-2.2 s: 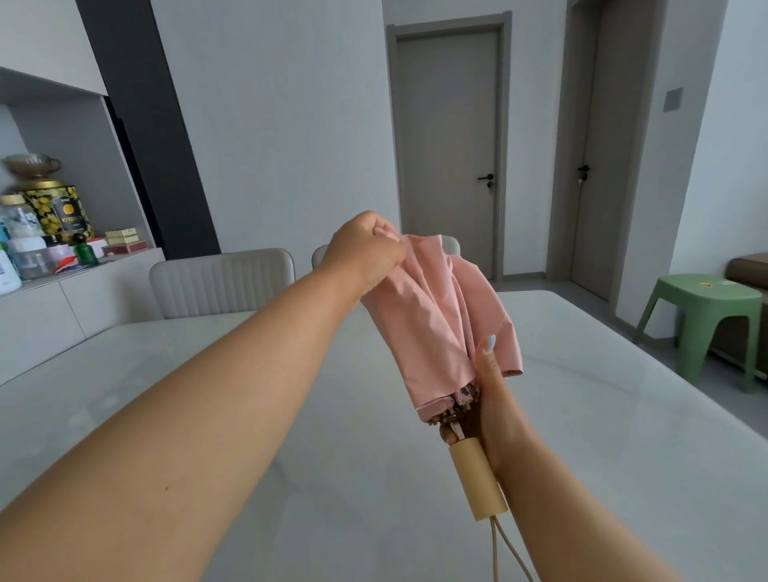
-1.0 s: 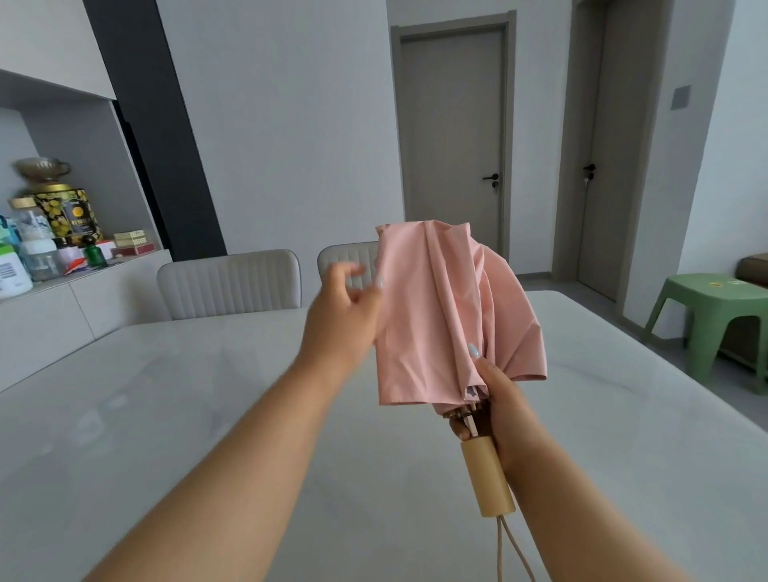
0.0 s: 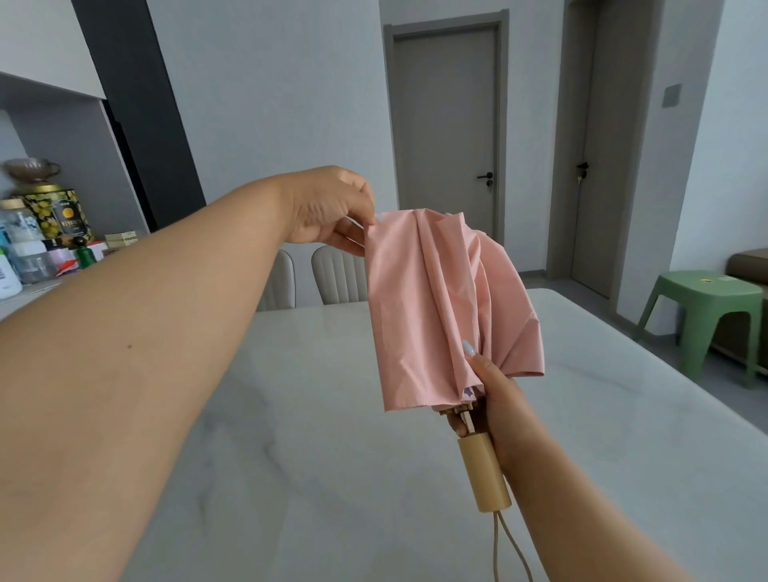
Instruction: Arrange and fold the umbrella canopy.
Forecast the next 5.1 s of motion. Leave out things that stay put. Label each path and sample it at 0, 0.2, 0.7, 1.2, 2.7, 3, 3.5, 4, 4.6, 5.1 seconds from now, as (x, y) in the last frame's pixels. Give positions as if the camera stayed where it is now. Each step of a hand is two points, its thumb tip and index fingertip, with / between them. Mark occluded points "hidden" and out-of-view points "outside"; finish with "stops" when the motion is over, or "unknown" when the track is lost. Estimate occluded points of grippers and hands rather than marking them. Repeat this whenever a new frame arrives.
left hand: (375, 226)/(375, 215) (365, 228)/(369, 220) (359, 227)/(372, 267) (399, 262)/(396, 265) (402, 203)/(397, 243) (382, 178)/(396, 237) (397, 197)/(376, 213) (375, 186)/(365, 224) (383, 204)/(359, 211) (388, 203)/(385, 194)
right hand: (449, 354)/(437, 375) (450, 353)/(439, 369) (455, 347)/(443, 383) (445, 348)/(430, 384) (421, 372)/(429, 390) (481, 331)/(430, 379) (448, 354)/(435, 399) (446, 358)/(431, 402) (435, 363)/(430, 394) (438, 363)/(434, 388)

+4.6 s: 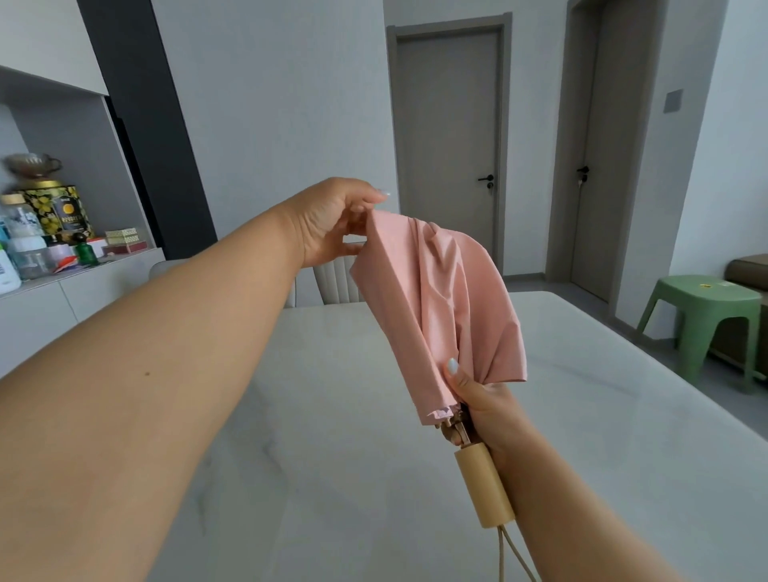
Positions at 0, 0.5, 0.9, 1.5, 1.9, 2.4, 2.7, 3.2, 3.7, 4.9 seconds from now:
left hand: (388, 204)/(365, 211) (393, 204)/(390, 194) (398, 205)/(382, 214) (375, 230)/(371, 240) (363, 240)/(367, 265) (373, 265)/(382, 258) (395, 279)/(380, 301) (378, 270)/(418, 283) (374, 268)/(413, 285) (384, 178)/(372, 215)
right hand: (439, 364)/(432, 395) (441, 365)/(436, 389) (439, 367)/(439, 373) (442, 362)/(443, 376) (451, 356)/(440, 394) (435, 367)/(429, 394) (421, 375)/(429, 402) (444, 378)/(393, 392) (435, 384)/(400, 381) (462, 336)/(417, 385)

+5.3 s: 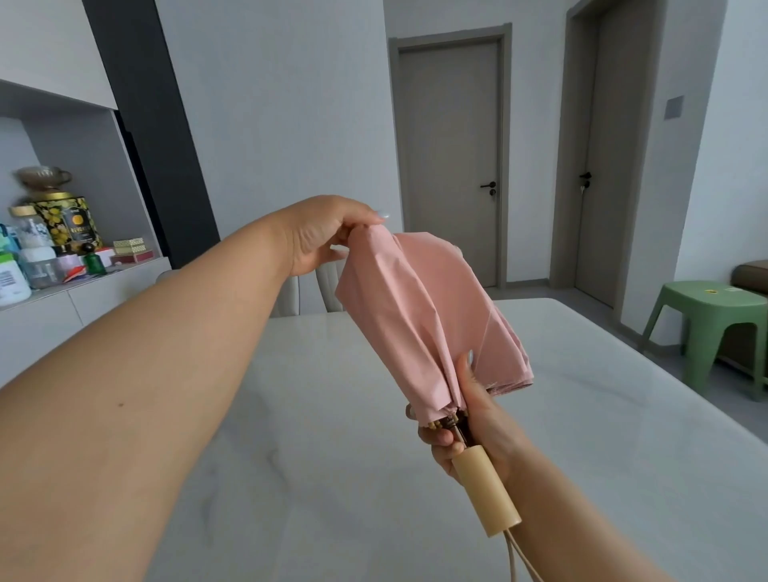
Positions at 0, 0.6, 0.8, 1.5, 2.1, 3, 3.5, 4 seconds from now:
pink folding umbrella with wooden handle: (434, 340) (440, 339) (442, 335) (464, 336) (464, 338) (450, 334) (445, 335) (435, 337)
left hand: (387, 223)/(373, 229) (390, 228)/(386, 218) (380, 215)/(383, 200) (418, 320)/(411, 342) (389, 348)/(383, 371) (362, 227)/(349, 220) (366, 228)/(364, 233) (350, 244)/(340, 235)
right hand: (456, 349)/(417, 389) (458, 349)/(423, 385) (461, 346)/(426, 385) (472, 345)/(437, 382) (473, 343)/(449, 386) (435, 373)/(436, 398) (438, 376)/(439, 398) (427, 381)/(434, 403)

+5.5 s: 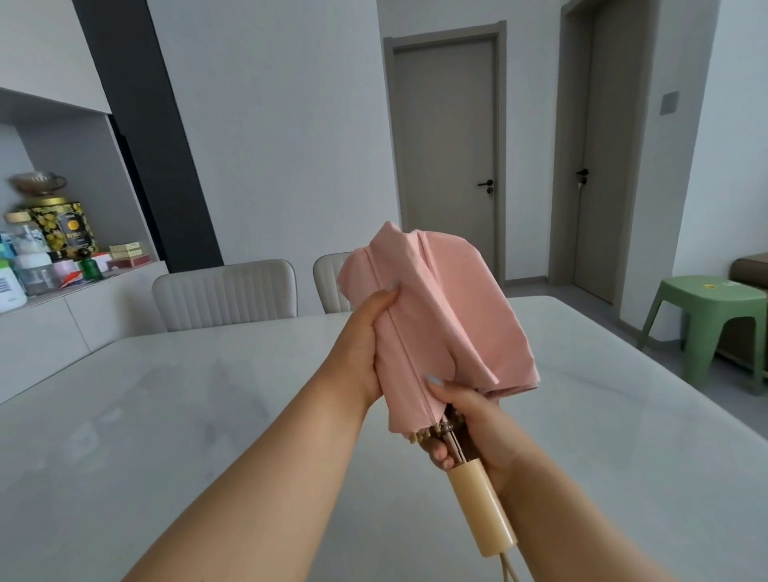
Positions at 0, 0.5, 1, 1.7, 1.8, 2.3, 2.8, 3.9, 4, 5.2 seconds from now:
pink folding umbrella with wooden handle: (438, 344) (437, 346) (443, 337) (439, 337) (441, 337) (439, 340) (436, 346) (454, 342) (451, 342) (440, 341)
left hand: (407, 289)/(421, 300) (402, 294)/(426, 303) (370, 196)/(367, 210) (376, 209)/(367, 235) (378, 207)/(371, 235) (383, 195)/(365, 216) (368, 299)/(383, 275) (402, 344)/(394, 299) (400, 349)/(391, 304) (403, 283)/(417, 305)
right hand: (415, 396)/(413, 423) (433, 396)/(393, 404) (424, 390)/(423, 409) (505, 355)/(410, 390) (508, 348)/(415, 387) (468, 365)/(419, 401) (434, 386)/(422, 413) (436, 378)/(415, 399) (437, 382)/(419, 404) (468, 382)/(409, 416)

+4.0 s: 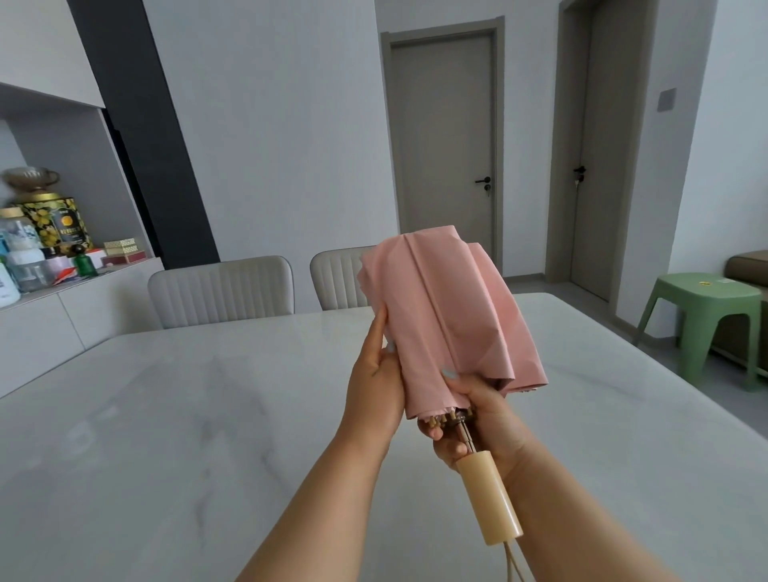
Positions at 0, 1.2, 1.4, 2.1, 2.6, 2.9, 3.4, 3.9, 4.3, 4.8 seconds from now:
pink folding umbrella with wooden handle: (449, 338) (438, 337) (438, 335) (442, 339) (440, 334) (436, 338) (428, 342) (415, 350) (431, 342) (430, 344)
left hand: (397, 345)/(389, 300) (401, 279)/(415, 301) (397, 277)/(411, 304) (390, 294)/(408, 317) (405, 204)/(393, 229) (394, 225)/(387, 235) (385, 203)/(407, 199) (402, 238)/(407, 233) (389, 223)/(386, 220) (382, 220)/(376, 226)
right hand: (435, 378)/(416, 400) (466, 378)/(407, 412) (509, 351)/(401, 389) (426, 365)/(407, 384) (424, 375)/(412, 400) (434, 370)/(420, 410) (427, 364)/(407, 411) (413, 376)/(407, 424) (439, 359)/(417, 398) (439, 364)/(416, 402)

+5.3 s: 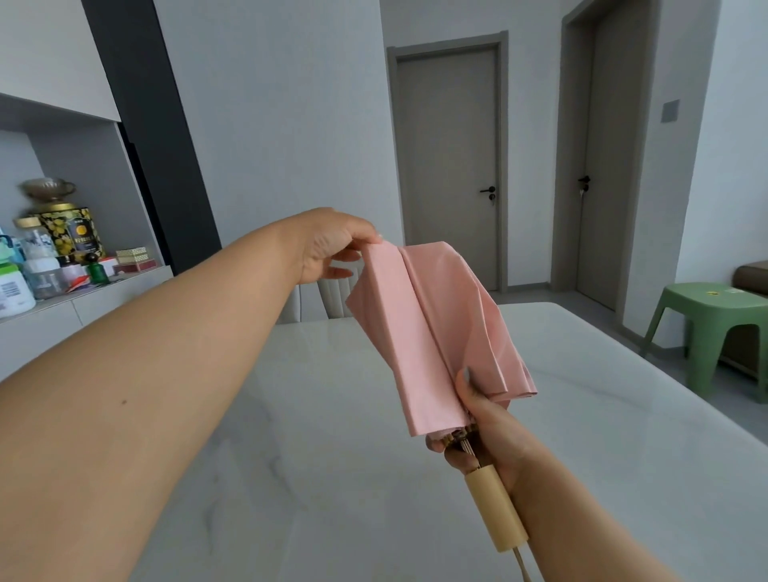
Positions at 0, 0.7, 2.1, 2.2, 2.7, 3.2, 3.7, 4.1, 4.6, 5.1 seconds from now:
pink folding umbrella with wooden handle: (440, 353) (446, 351) (432, 359) (430, 360) (428, 362) (433, 357) (423, 363) (423, 360) (427, 358) (428, 357)
left hand: (382, 247)/(378, 246) (337, 277)/(341, 268) (346, 317)/(353, 336) (352, 315)/(347, 313) (392, 328)/(400, 335) (390, 327)/(397, 332) (371, 244)/(367, 277) (365, 251)/(358, 257) (378, 245)/(366, 241) (355, 257)/(364, 241)
right hand: (448, 377)/(426, 407) (447, 373)/(431, 406) (444, 369)/(421, 428) (439, 373)/(416, 427) (416, 385)/(405, 425) (406, 411)/(398, 405) (412, 416)/(400, 416) (463, 369)/(400, 410) (427, 379)/(420, 427) (428, 383)/(409, 414)

